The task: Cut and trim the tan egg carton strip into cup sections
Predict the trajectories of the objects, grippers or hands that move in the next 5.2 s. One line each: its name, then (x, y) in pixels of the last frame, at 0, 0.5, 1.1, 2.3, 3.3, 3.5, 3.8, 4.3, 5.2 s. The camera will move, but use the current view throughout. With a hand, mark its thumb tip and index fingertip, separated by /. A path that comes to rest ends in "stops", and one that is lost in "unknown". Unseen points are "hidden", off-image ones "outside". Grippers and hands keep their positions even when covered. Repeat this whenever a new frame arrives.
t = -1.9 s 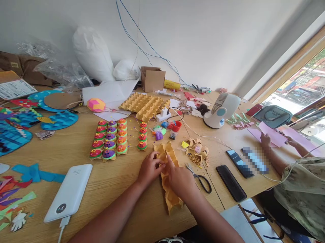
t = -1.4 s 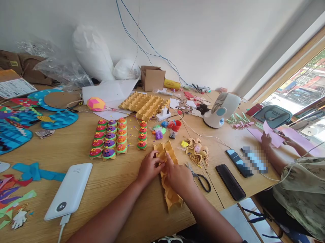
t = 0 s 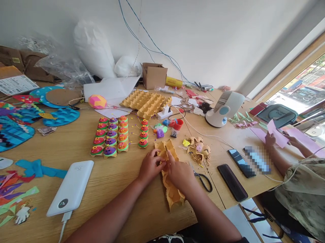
red utility knife: hidden hidden (168, 155) (168, 156) (168, 156) (167, 156) (167, 157) (167, 155) (164, 149)

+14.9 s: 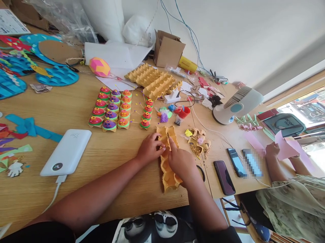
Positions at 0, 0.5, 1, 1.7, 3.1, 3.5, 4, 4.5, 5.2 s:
right hand: (170, 151)/(171, 138) (169, 150)/(171, 137) (172, 159)/(173, 144) (173, 155)/(173, 140) (171, 156)/(172, 141) (171, 155)/(172, 141) (171, 153)/(172, 139) (170, 150)/(172, 137) (171, 153)/(172, 139)

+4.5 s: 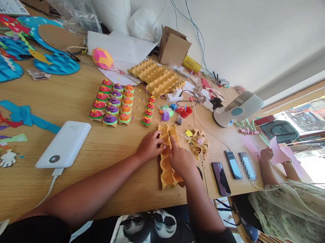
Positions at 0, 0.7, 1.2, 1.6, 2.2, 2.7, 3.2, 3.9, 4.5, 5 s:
right hand: (171, 149)/(173, 136) (171, 152)/(173, 139) (173, 154)/(175, 140) (175, 155)/(176, 139) (175, 157)/(176, 140) (172, 154)/(173, 139) (172, 154)/(173, 138) (171, 150)/(173, 136) (171, 148)/(172, 135) (170, 147)/(171, 133)

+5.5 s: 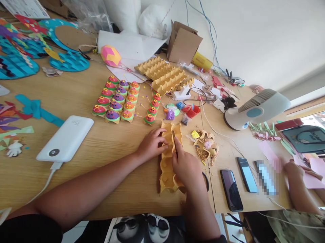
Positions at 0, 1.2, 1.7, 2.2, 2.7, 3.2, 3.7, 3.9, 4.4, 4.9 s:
tan egg carton strip: (170, 157) (174, 157) (173, 157) (172, 162) (176, 154) (176, 151) stops
red utility knife: (174, 138) (188, 156) (180, 147) (184, 140) (186, 135) (190, 137) (178, 140) stops
left hand: (168, 145)/(167, 145) (170, 158)/(170, 153) (169, 157)/(171, 152) (167, 160)/(172, 156) (170, 150)/(174, 148) (169, 150)/(173, 147) (171, 149)/(174, 145) stops
right hand: (175, 152)/(177, 138) (188, 164)/(188, 148) (181, 155)/(178, 141) (184, 148)/(182, 134) (187, 145)/(187, 131) (190, 146)/(191, 132) (182, 156)/(181, 141) stops

